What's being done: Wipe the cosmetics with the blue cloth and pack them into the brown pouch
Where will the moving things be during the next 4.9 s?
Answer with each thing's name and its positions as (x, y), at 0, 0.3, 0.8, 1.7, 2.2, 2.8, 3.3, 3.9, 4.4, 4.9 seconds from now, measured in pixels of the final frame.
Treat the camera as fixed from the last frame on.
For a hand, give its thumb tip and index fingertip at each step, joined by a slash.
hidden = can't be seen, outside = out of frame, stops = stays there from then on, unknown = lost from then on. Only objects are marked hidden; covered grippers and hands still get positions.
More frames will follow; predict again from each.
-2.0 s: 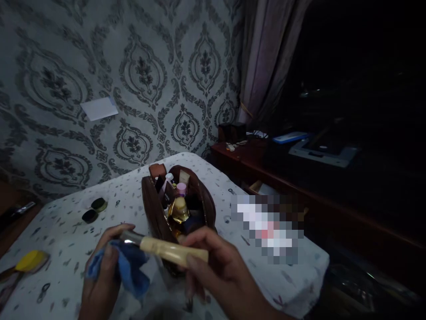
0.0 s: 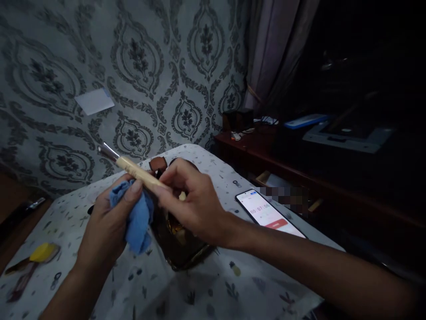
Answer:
blue cloth: (136, 216) (138, 213) (145, 223) (145, 206) (143, 220) (138, 233) (148, 227) (145, 234) stops
beige tube with silver cap: (133, 169) (147, 170) (162, 189) (162, 174) (164, 170) (163, 181) hidden hidden hidden hidden
left hand: (143, 180)/(145, 178) (154, 177)/(156, 181) (162, 201)/(165, 203) (163, 199)/(156, 176) (154, 211)/(160, 206) (146, 215)/(143, 201) (136, 230)/(163, 207) (137, 232)/(152, 212) (137, 236)/(152, 211) (138, 234)/(156, 206)
right hand: (155, 184)/(165, 187) (156, 167)/(161, 162) (160, 159)/(168, 153) (163, 150)/(181, 145) (168, 154)/(172, 150) (168, 172)/(165, 175) (156, 168)/(153, 170) (158, 184)/(156, 183) (152, 179)/(154, 178) (161, 187)/(161, 186)

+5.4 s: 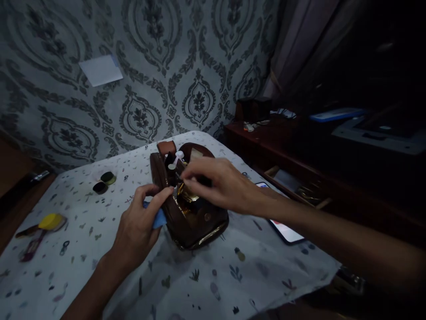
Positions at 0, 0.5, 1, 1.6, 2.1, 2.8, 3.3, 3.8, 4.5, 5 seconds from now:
blue cloth: (156, 214) (152, 228) (78, 223) (67, 217) (70, 214) (89, 192) (87, 193) (74, 204) (78, 209) (81, 214)
clear jar with pink lid: hidden hidden hidden hidden hidden hidden hidden (91, 186) (95, 198) (99, 208)
left hand: (150, 216)/(170, 188) (145, 227)/(155, 193) (71, 231)/(78, 211) (57, 223)/(64, 214) (65, 220)/(74, 211) (104, 175)/(105, 168) (102, 177)/(100, 172) (84, 186)/(81, 188) unknown
right hand: (186, 180)/(182, 184) (199, 225)/(195, 233) (147, 249)/(147, 257) (129, 255)/(128, 265) (131, 258)/(128, 267) (131, 261)/(131, 265) (126, 265)/(129, 266) (128, 263)/(129, 267) (126, 265)/(127, 268) (124, 264)/(127, 269)

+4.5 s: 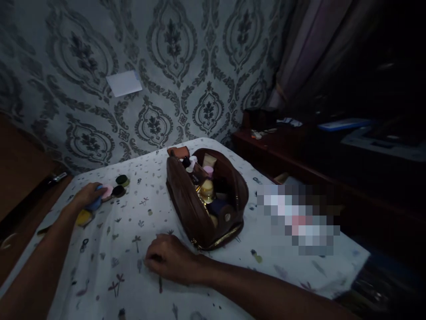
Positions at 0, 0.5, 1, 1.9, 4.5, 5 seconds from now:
blue cloth: (97, 209) (101, 213) (116, 211) (133, 234) hidden (132, 236)
clear jar with pink lid: (113, 198) (117, 208) (126, 217) (147, 240) (157, 237) (155, 241)
right hand: (146, 264)/(147, 267) (145, 262)/(147, 267) (147, 256)/(148, 263) (145, 258)/(147, 230) (154, 240)/(151, 230) unknown

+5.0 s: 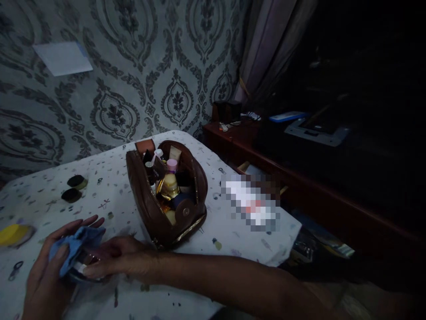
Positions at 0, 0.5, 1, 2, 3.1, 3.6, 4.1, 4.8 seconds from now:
blue cloth: (73, 249) (70, 252) (92, 251) hidden (86, 267) (67, 269) (67, 250) (98, 266)
clear jar with pink lid: (101, 251) (94, 258) (107, 243) (102, 246) (99, 251) (88, 262) (84, 250) (80, 274)
left hand: (69, 237)/(77, 225) (70, 248)/(70, 229) (95, 256)/(89, 229) unknown

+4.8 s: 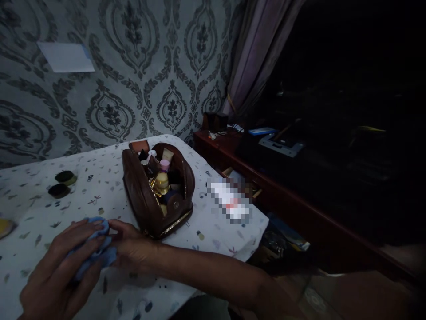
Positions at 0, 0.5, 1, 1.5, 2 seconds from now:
clear jar with pink lid: (84, 248) (80, 263) (132, 211) (167, 170) (169, 189)
right hand: (83, 250)/(92, 229) outside/(75, 234) (109, 245)/(122, 176) (169, 184)/(157, 157) (178, 201)/(169, 184)

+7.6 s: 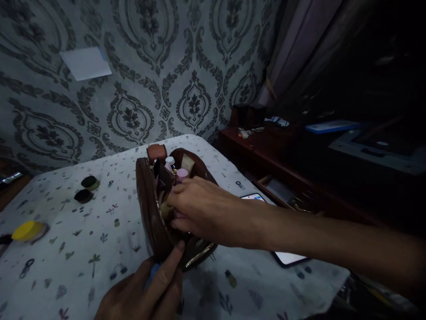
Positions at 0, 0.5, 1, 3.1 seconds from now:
blue cloth: hidden (157, 273) (157, 273) (153, 209)
right hand: (176, 220)/(182, 221) (174, 214)/(167, 214) (175, 214)/(160, 201) (197, 172)/(202, 151)

